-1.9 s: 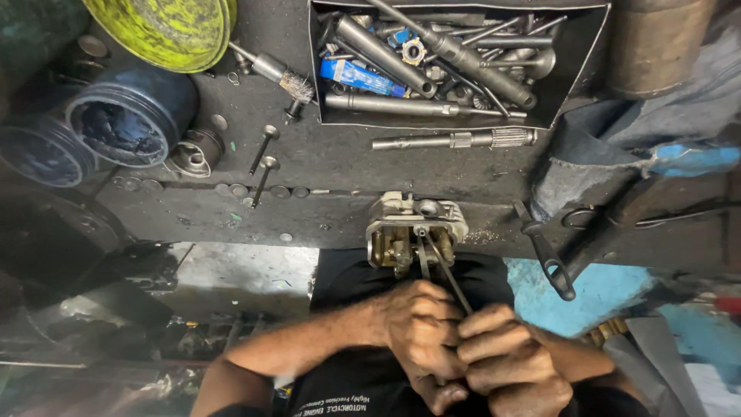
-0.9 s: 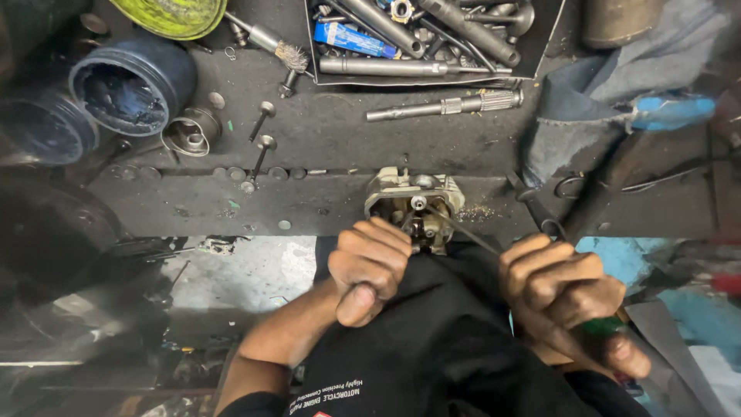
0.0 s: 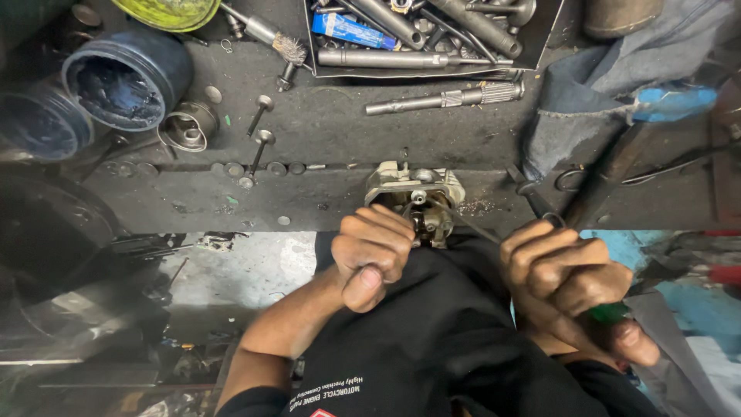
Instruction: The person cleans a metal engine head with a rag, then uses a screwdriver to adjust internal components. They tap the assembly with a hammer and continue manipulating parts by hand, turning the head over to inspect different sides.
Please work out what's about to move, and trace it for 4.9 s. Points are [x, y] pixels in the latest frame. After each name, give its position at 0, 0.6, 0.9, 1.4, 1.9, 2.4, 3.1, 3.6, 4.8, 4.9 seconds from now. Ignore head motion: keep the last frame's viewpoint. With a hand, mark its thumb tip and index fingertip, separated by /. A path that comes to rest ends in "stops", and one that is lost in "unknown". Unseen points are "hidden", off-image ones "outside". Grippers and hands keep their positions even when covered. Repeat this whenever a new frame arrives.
green-handled screwdriver: [512, 251] [511, 249] [510, 249] [508, 248] [504, 232] [490, 234] [517, 233] [514, 227] [442, 258] [444, 254]
yellow-handled screwdriver: [391, 229] [394, 227] [393, 224] [393, 223] [390, 219] [392, 216] [395, 212] [397, 211] [400, 228] [398, 217]
left hand: [380, 270]/[376, 276] [386, 265]/[379, 273] [385, 262]/[378, 270] [386, 261]/[379, 268] [380, 247]/[381, 262] [370, 244]/[375, 264] [371, 233]/[378, 254] [378, 235]/[379, 255] [404, 291]/[404, 280] [403, 290]/[398, 276]
right hand: [632, 336]/[566, 305] [639, 335]/[569, 303] [629, 335]/[566, 308] [627, 322]/[564, 303] [646, 291]/[572, 285] [593, 281]/[545, 287] [657, 286]/[590, 278] [646, 280]/[579, 271] [441, 350]/[461, 329] [453, 320]/[482, 319]

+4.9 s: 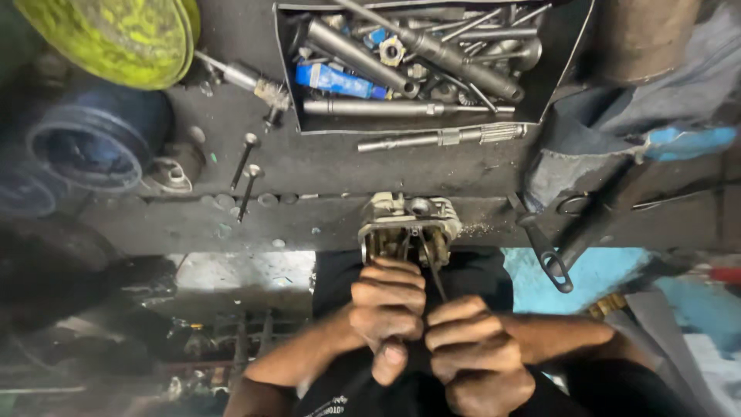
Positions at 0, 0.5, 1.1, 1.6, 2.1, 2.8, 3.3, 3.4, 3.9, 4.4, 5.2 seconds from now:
green-handled screwdriver: [447, 303] [510, 314] [507, 307] [509, 299] [510, 285] [442, 301] [503, 284] [509, 284] [517, 283] [510, 283] [426, 266]
left hand: [402, 356]/[400, 326] [348, 313]/[369, 311] [353, 327]/[376, 319] [364, 322]/[378, 317] [367, 316]/[381, 315] [368, 311]/[385, 314] [366, 308]/[382, 311] [366, 308]/[380, 312] [367, 311]/[381, 315] [372, 311]/[382, 314] [361, 316]/[385, 303]
right hand: [454, 377]/[483, 374] outside/[558, 375] [637, 415]/[571, 364] [644, 390]/[577, 351] [685, 373]/[586, 336] outside/[486, 374] [668, 378]/[574, 344] [680, 374]/[582, 338] [695, 375]/[590, 334] [674, 378]/[589, 339] [504, 360]/[504, 338]

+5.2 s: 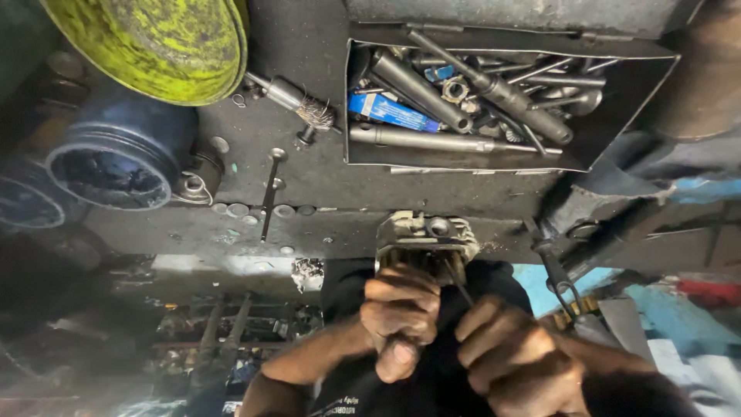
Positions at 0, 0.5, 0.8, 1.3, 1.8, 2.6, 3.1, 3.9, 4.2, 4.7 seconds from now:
green-handled screwdriver: [477, 310] [554, 343] [557, 350] [556, 361] [552, 331] outside [667, 157] [643, 150] stops
yellow-handled screwdriver: [439, 306] [436, 307] [440, 327] [424, 333] hidden hidden [335, 81] [321, 138] stops
splined steel shaft punch: [469, 170] [469, 170] [469, 170] [469, 170] [469, 170] [469, 170] [469, 170] [501, 167] [513, 297] [469, 302]
blue-headed hammer: [631, 220] [631, 220] [631, 220] [631, 220] [631, 220] [631, 220] [631, 220] [700, 200] [678, 189] [681, 203]
left hand: [403, 352]/[416, 330] [389, 351]/[399, 342] [384, 355]/[393, 345] [367, 341]/[383, 328] [369, 289]/[381, 295] [175, 190]/[180, 188] [270, 114]/[295, 105] [468, 170]/[467, 164] [486, 333]/[486, 284] [468, 326]/[466, 291]
right hand: outside/[538, 383] outside/[611, 398] outside/[610, 398] outside/[606, 409] outside/[611, 367] outside [686, 252]/[698, 248] [685, 233]/outside [659, 217]/[736, 211] [660, 216]/outside

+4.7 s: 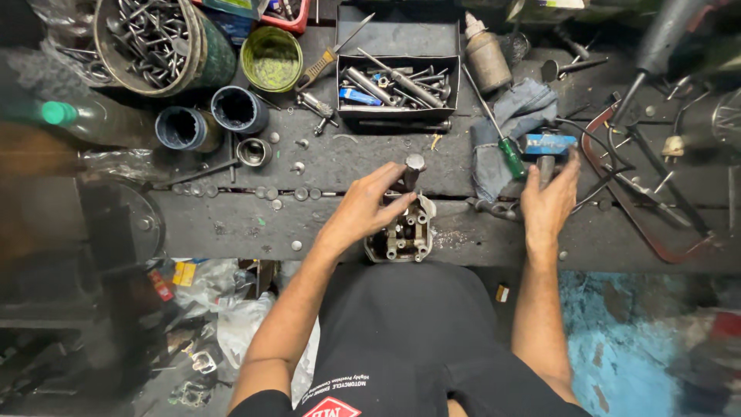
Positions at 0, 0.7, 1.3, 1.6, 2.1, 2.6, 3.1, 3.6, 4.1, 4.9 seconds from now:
metal engine cylinder head: [401, 229] [401, 229] [401, 229] [401, 229] [401, 229] [401, 229] [401, 229] [401, 229] [398, 188] [381, 227]
splined steel shaft punch: [411, 177] [411, 186] [413, 190] [411, 191] [413, 188] [415, 186] [368, 152] [363, 125] stops
blue-headed hammer: [546, 170] [557, 234] [525, 227] [517, 235] [603, 183] [523, 232] [555, 208] [531, 177] stops
left hand: [414, 197]/[408, 171] [401, 198]/[406, 183] [406, 203]/[407, 188] [409, 207]/[404, 192] [408, 204]/[402, 189] [412, 197]/[409, 181] [363, 158]/[367, 141] [377, 215]/[361, 202] [365, 226]/[355, 214] [294, 127]/[291, 125]
right hand: [531, 169]/[576, 147] [563, 190]/[553, 161] [486, 155]/[464, 132] [458, 169]/[442, 134] [641, 105]/[576, 114] [485, 173]/[470, 144] [543, 169]/[577, 141] [451, 227]/[458, 209] [435, 226]/[440, 203] [429, 217]/[438, 199]

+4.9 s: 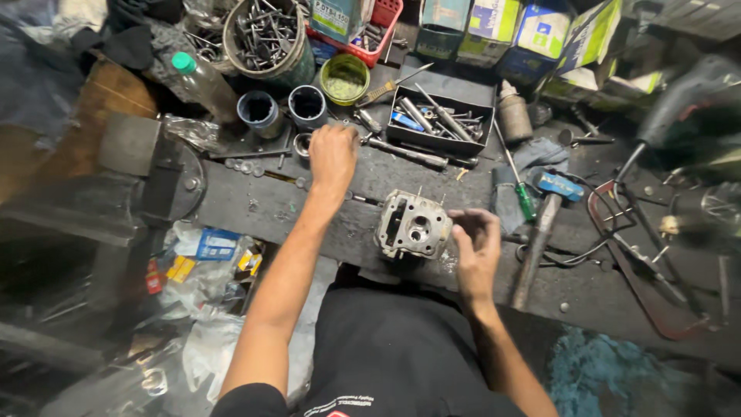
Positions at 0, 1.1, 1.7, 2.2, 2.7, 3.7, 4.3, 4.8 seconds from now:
steel engine valve: hidden [471, 208] [423, 226] [416, 235] [415, 234] [417, 235] stops
left hand: [357, 137]/[355, 134] [424, 251]/[420, 228] [383, 252]/[366, 234] [405, 253]/[396, 237] [404, 255]/[396, 236] [403, 253]/[393, 235] [405, 254]/[399, 237] [387, 257]/[410, 199]
right hand: [457, 226]/[468, 211] [485, 195]/[489, 183] [429, 227]/[437, 220] [428, 249]/[424, 230] [422, 255]/[419, 232] [419, 254]/[420, 230] [422, 254]/[424, 228] [431, 266]/[442, 247]

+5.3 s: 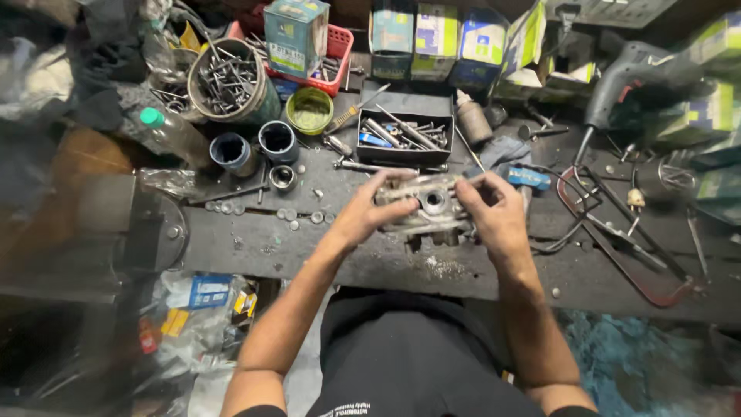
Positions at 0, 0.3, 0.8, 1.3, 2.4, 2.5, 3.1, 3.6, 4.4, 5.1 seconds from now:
metal engine cylinder head: [426, 208] [419, 204] [400, 201] [399, 215] [397, 211] [397, 211] [394, 210] [395, 212] [395, 212] [401, 212]
steel engine valve: [398, 228] [400, 216] [404, 199] [406, 222] [402, 219] [402, 218] [401, 217] [403, 219] [400, 220] hidden
left hand: [411, 206]/[411, 177] [401, 189]/[409, 174] [393, 239]/[392, 172] [389, 246]/[384, 234] [388, 237]/[381, 228] [389, 236]/[382, 228] [390, 238]/[380, 229] [392, 239]/[378, 228] [391, 239]/[379, 229] [394, 240]/[384, 228]
right hand: [460, 184]/[461, 191] [457, 179]/[459, 190] [426, 216]/[430, 208] [424, 233]/[427, 218] [405, 238]/[404, 217] [404, 239]/[404, 217] [405, 229]/[403, 217] [405, 227]/[413, 220] [405, 228]/[410, 220] [479, 194]/[481, 185]

